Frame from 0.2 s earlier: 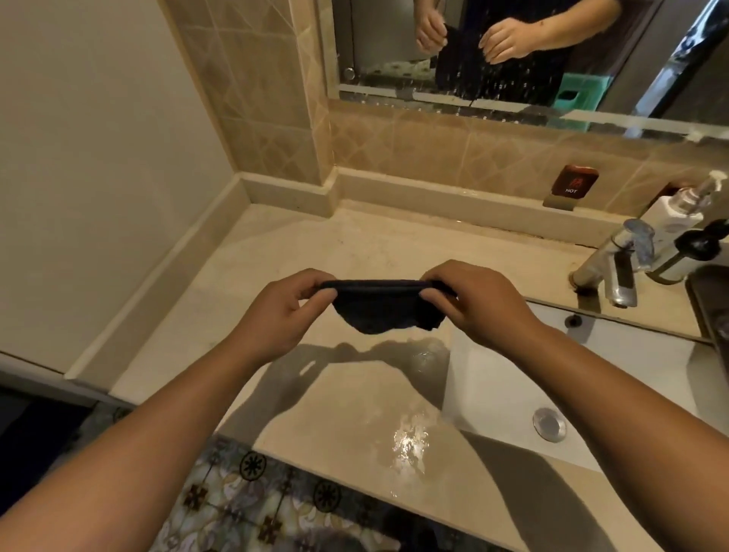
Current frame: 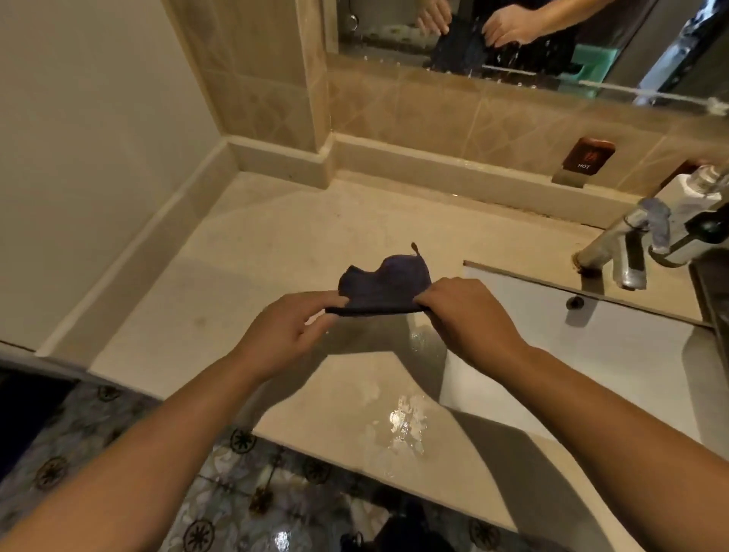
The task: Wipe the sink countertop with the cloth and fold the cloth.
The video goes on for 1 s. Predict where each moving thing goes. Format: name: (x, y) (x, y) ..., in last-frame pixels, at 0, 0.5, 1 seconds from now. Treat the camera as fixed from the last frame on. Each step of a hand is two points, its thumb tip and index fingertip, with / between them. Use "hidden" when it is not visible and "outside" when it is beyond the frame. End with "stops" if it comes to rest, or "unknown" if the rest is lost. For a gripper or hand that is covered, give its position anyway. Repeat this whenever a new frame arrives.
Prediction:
dark navy cloth: (384, 287) (374, 392) (376, 371)
left hand: (335, 313)/(355, 302) (324, 425)/(332, 420) (347, 359)/(344, 330)
right hand: (435, 314)/(420, 316) (404, 433)/(395, 430) (404, 361)/(404, 349)

